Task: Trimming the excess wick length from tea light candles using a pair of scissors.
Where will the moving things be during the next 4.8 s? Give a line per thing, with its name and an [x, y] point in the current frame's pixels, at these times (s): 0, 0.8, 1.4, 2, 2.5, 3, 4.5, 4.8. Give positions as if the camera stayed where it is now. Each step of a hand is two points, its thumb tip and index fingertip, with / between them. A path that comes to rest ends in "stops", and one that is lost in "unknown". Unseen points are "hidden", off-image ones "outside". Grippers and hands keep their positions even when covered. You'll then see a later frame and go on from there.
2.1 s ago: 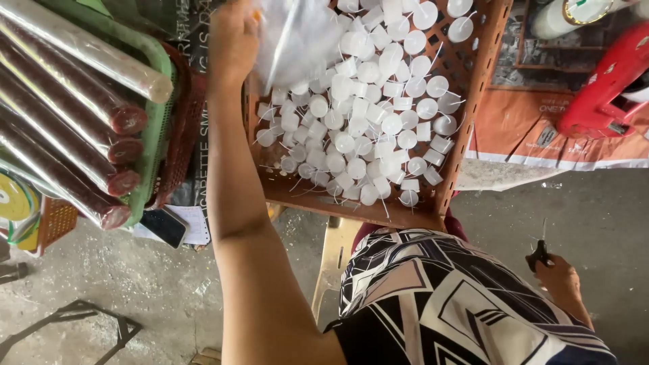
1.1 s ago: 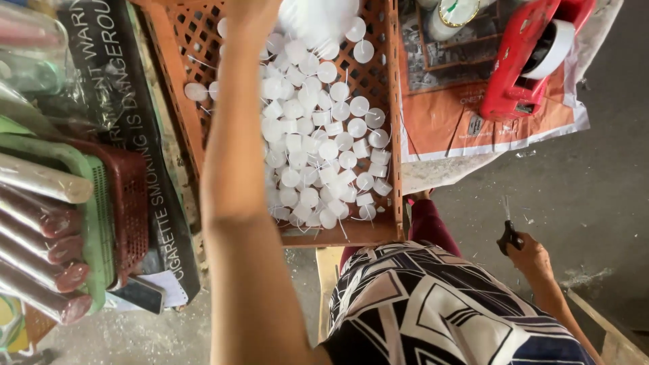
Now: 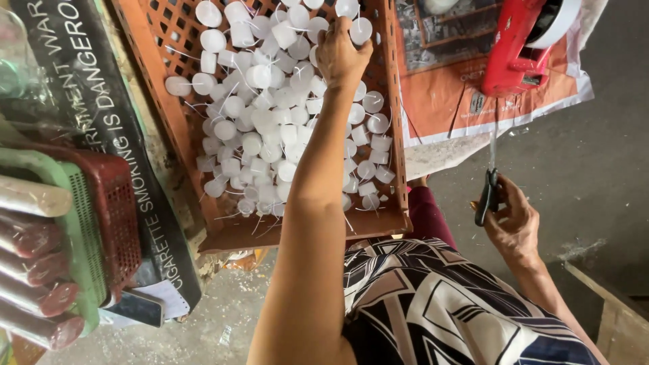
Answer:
black-handled scissors: [491, 182] [498, 184] [567, 198] [571, 177] [522, 157] [501, 159] [562, 176] [552, 169]
white tea light candle: [360, 30] [463, 154] [526, 167] [445, 62] [451, 46] stops
white tea light candle: [347, 7] [347, 7] [347, 7] [347, 7] [347, 7] [341, 6] [479, 113] [476, 39]
left hand: [366, 42]/[349, 30] [464, 167]/[465, 146] [522, 183]/[529, 160] [443, 71]/[438, 56] [388, 40]/[396, 27] [350, 17]/[326, 5] [482, 124]/[484, 101] [469, 57]/[477, 27]
right hand: [479, 204]/[497, 176] [497, 211]/[495, 184] [567, 226]/[563, 203] [567, 196]/[567, 181] [517, 179]/[521, 166] [498, 183]/[501, 168] [556, 189]/[551, 183] [548, 186]/[545, 177]

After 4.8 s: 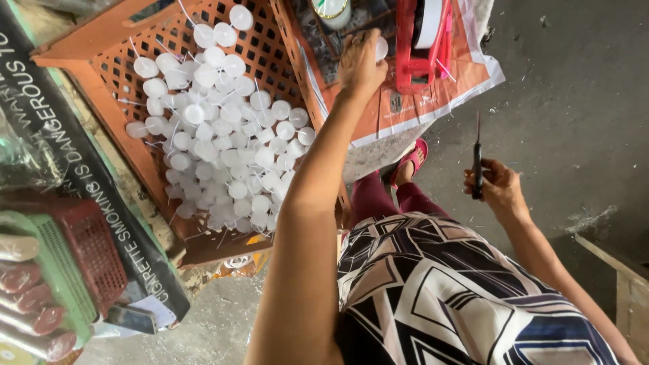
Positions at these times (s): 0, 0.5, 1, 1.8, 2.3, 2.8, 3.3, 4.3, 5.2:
black-handled scissors: [478, 157] [471, 162] [461, 164] [450, 158] [461, 169] [489, 167] [473, 167] [446, 167] [484, 173]
white tea light candle: [379, 48] [371, 29] stops
white tea light candle: [241, 17] [241, 17] [243, 12] [413, 133] [430, 141] [375, 90] [374, 69] stops
white tea light candle: [224, 34] [224, 34] [224, 34] [224, 34] [224, 34] [224, 34] [224, 34] [389, 117] [420, 143]
left hand: [380, 63]/[377, 37] [320, 40]/[321, 37] [254, 19]/[227, 5] [418, 146]/[415, 117] [430, 156]/[435, 131] [381, 97]/[373, 80] [291, 61]/[278, 53] [393, 127]/[388, 98] [424, 156]/[426, 129]
right hand: [474, 174]/[475, 164] [467, 178]/[471, 168] [456, 180]/[461, 171] [448, 185]/[442, 158] [460, 196]/[455, 172] [481, 181]/[481, 173] [466, 179]/[467, 174] [442, 193]/[442, 166] [470, 192]/[474, 173]

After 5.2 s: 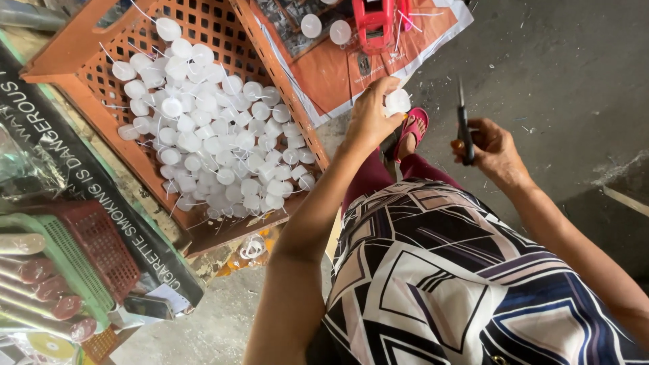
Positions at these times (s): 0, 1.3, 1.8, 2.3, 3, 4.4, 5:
black-handled scissors: [463, 122] [490, 116] [462, 116] [463, 115] [418, 123] [447, 118] [434, 114]
white tea light candle: [396, 101] [309, 48] [302, 13] stops
white tea light candle: [168, 28] [168, 28] [168, 28] [168, 30] [332, 70] [336, 46] [326, 45]
left hand: [402, 115]/[399, 85] [319, 61]/[307, 37] [312, 20]/[295, 10] [181, 35]/[157, 38] [346, 78]/[330, 51] [345, 53]/[319, 37] [254, 109]/[245, 90]
right hand: [451, 143]/[455, 123] [477, 123]/[480, 122] [451, 126]/[453, 123] [450, 123]/[456, 122] [410, 150]/[416, 122] [439, 141]/[446, 128] [428, 136]/[434, 123]

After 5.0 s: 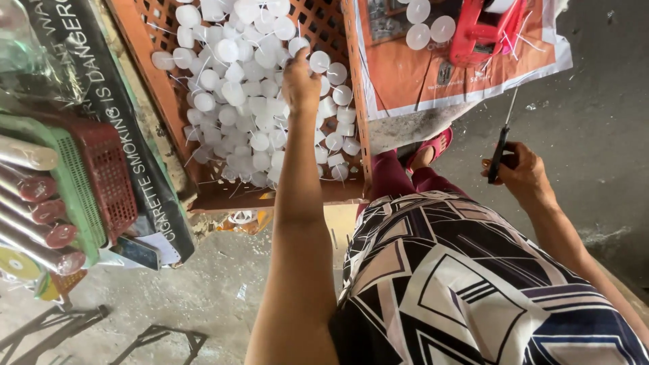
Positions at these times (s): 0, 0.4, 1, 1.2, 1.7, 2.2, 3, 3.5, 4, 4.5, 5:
black-handled scissors: [502, 142] [497, 144] [502, 143] [508, 144] [537, 146] [517, 154] [510, 147] [499, 147] [473, 145] [508, 155] [516, 149]
white tea light candle: [319, 62] [317, 46] [465, 103] [474, 107] [443, 27] outside outside stops
white tea light candle: [337, 73] [337, 73] [337, 73] [337, 73] [337, 73] [337, 73] [339, 72] [343, 57] [445, 110] [433, 96] [384, 8]
left hand: [312, 75]/[310, 52] [331, 57]/[314, 48] [474, 119]/[473, 92] [482, 125]/[485, 97] [456, 35]/[455, 10] outside [333, 81]/[337, 59] [359, 63]/[350, 42] [450, 126]/[446, 86] [437, 104]/[433, 77] [333, 15]/outside
right hand: [488, 162]/[496, 151] [483, 169]/[492, 152] [489, 168]/[491, 140] [497, 169]/[497, 145] [524, 159]/[525, 152] [506, 165]/[508, 156] [500, 160]/[501, 153] [490, 171]/[492, 151] [462, 172]/[469, 140] [500, 172]/[500, 160] [504, 163]/[506, 155]

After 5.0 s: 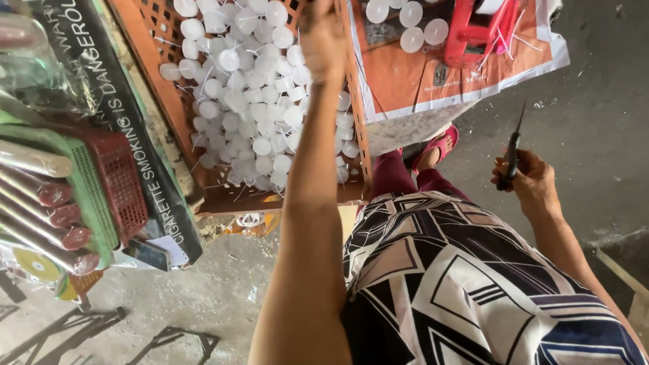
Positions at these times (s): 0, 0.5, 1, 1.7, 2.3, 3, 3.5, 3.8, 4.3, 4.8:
black-handled scissors: [512, 147] [503, 144] [506, 145] [478, 140] [538, 156] [522, 150] [511, 150] [516, 147] [501, 146] [482, 146]
white tea light candle: [297, 55] [295, 57] [313, 43] [454, 108] [406, 61] hidden hidden hidden hidden hidden
white tea light candle: hidden [314, 90] [314, 90] [314, 90] [314, 90] [314, 90] [314, 90] [322, 90] [392, 85] [460, 121]
left hand: [326, 22]/[327, 6] [297, 67]/[288, 51] [311, 50]/[304, 34] [438, 102]/[444, 101] [404, 64]/[402, 57] [302, 69]/[309, 63] [325, 96]/[305, 81] [329, 97]/[314, 83] [393, 96]/[379, 47] [455, 134]/[459, 85]
right hand: [501, 162]/[503, 153] [491, 159]/[495, 152] [493, 162]/[496, 150] [465, 168]/[468, 135] [526, 162]/[522, 161] [509, 160]/[508, 156] [502, 161]/[501, 156] [507, 158]/[503, 154] [494, 168]/[493, 151] [473, 174]/[476, 148]

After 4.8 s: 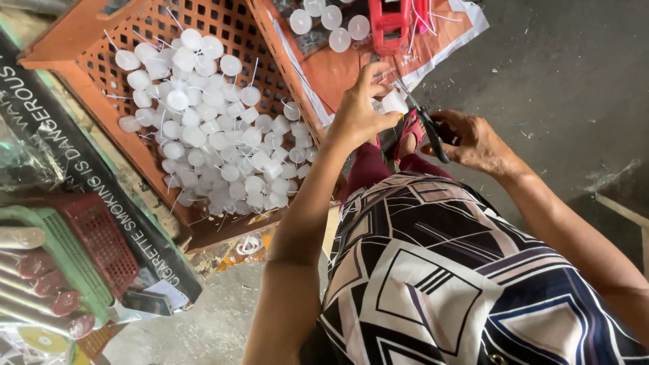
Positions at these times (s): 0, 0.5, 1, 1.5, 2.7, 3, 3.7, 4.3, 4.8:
black-handled scissors: [426, 122] [506, 121] [488, 120] [472, 113] [464, 116] [427, 142] [457, 145] [482, 139] [472, 129]
white tea light candle: [393, 103] [372, 55] hidden hidden hidden hidden hidden hidden hidden
white tea light candle: [292, 111] [292, 111] [292, 111] [294, 113] [278, 102] [370, 94] [408, 107] [343, 15] hidden
left hand: [398, 116]/[388, 71] [378, 66]/[358, 31] [273, 24]/[263, 39] [278, 132]/[289, 106] [291, 108]/[275, 94] [375, 105]/[362, 86] [408, 122]/[415, 94] [342, 32]/[317, 14] [292, 131]/[289, 109]
right hand: [424, 150]/[423, 124] [493, 132]/[491, 129] [478, 131]/[477, 129] [464, 127]/[464, 121] [458, 134]/[458, 123] [434, 169]/[423, 143] [452, 167]/[450, 148] [477, 153]/[478, 146] [464, 145]/[471, 137]

